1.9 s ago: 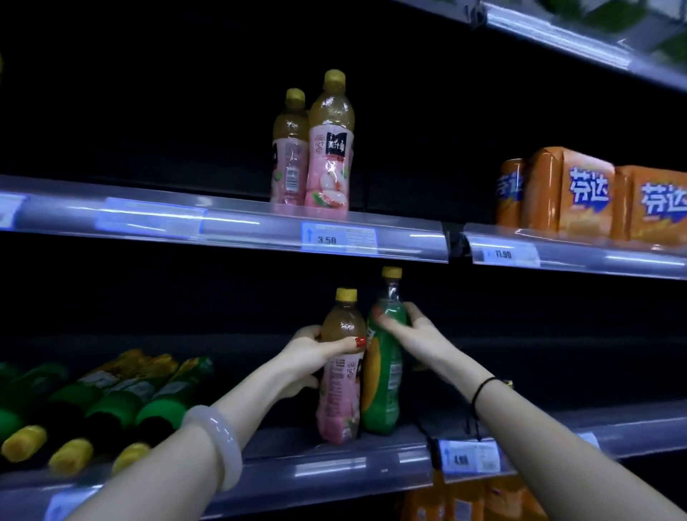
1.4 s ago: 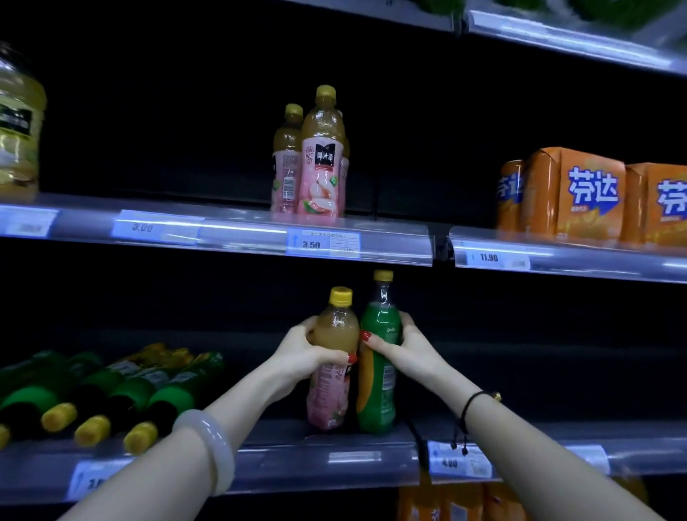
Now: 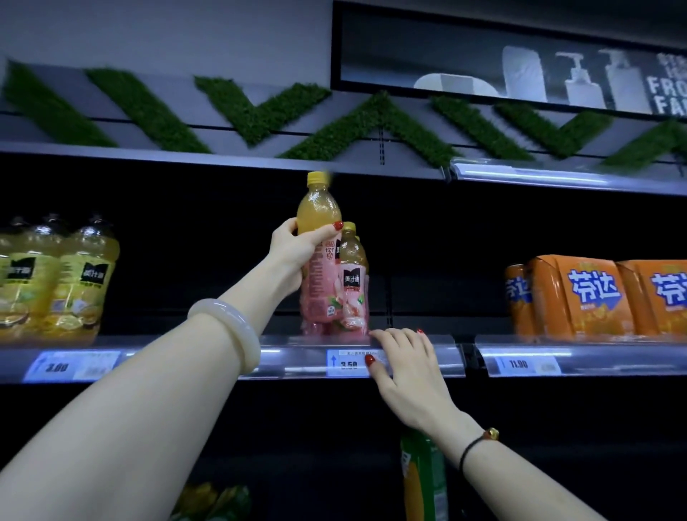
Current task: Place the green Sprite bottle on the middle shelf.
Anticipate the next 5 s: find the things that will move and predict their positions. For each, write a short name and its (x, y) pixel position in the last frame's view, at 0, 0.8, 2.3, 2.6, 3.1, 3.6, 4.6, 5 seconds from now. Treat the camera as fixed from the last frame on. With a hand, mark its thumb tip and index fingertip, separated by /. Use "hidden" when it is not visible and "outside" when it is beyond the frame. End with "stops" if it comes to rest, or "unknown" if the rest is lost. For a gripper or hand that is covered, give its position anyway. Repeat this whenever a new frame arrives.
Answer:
pink peach juice bottle: (319, 258) (313, 283) (311, 277) stops
green Sprite bottle: outside outside outside outside (225, 491) (295, 481) (320, 465) (314, 463)
green Sprite bottle: outside outside outside outside (276, 488) (338, 485) (358, 462) (348, 475)
left hand: (340, 228)/(324, 224) (325, 272)/(311, 270) outside/(190, 499) outside/(181, 518) (252, 455)/(252, 439) (318, 427)/(299, 422) (326, 501)/(304, 440) (252, 516)/(257, 480)
right hand: (370, 353)/(369, 329) (361, 348)/(366, 335) outside/(226, 511) outside (272, 480)/(283, 454) (324, 442)/(345, 434) (346, 490)/(379, 457) (289, 516)/(297, 471)

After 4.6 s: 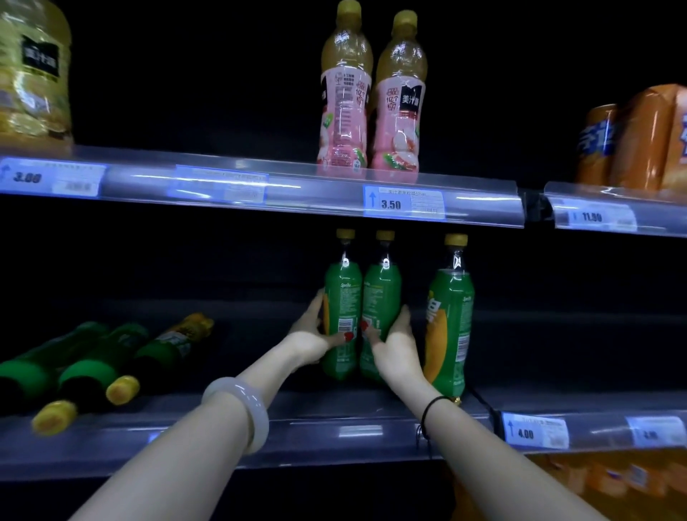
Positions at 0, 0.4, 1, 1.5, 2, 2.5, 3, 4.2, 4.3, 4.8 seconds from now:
green Sprite bottle: (97, 367) (97, 367) (80, 377) (128, 352) (265, 328) (336, 327) (338, 324) stops
green Sprite bottle: (164, 351) (164, 351) (137, 356) (181, 342) (311, 328) (386, 325) stops
green Sprite bottle: (43, 365) (43, 365) (43, 365) (43, 365) (43, 365) (43, 365) (43, 365) (30, 356) (31, 356) (173, 314)
left hand: (348, 337)/(325, 287) (279, 344)/(281, 316) (73, 373)/(132, 352) (136, 376)/(160, 321) (292, 288)/(286, 282) (364, 310)/(346, 296) (358, 318)/(340, 297) (23, 396)/(39, 351) (47, 391)/(50, 355) (188, 319)/(179, 307)
right hand: (367, 329)/(400, 306) (317, 345)/(323, 310) (165, 378)/(133, 338) (185, 352)/(191, 317) (318, 257)/(328, 269) (372, 312)/(404, 278) (374, 319)/(403, 284) (98, 414)/(113, 406) (99, 413)/(112, 404) (196, 412)/(206, 410)

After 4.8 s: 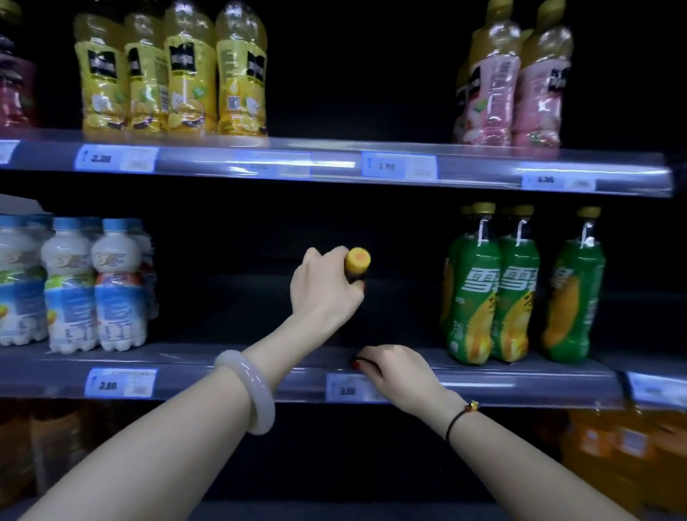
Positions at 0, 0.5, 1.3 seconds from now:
green Sprite bottle: (341, 277) (438, 282) (437, 283)
left hand: (357, 281)/(348, 271) (452, 231)/(436, 229) (448, 245)/(422, 246)
right hand: (356, 359)/(357, 360) (428, 361)/(424, 365) (435, 362)/(431, 365)

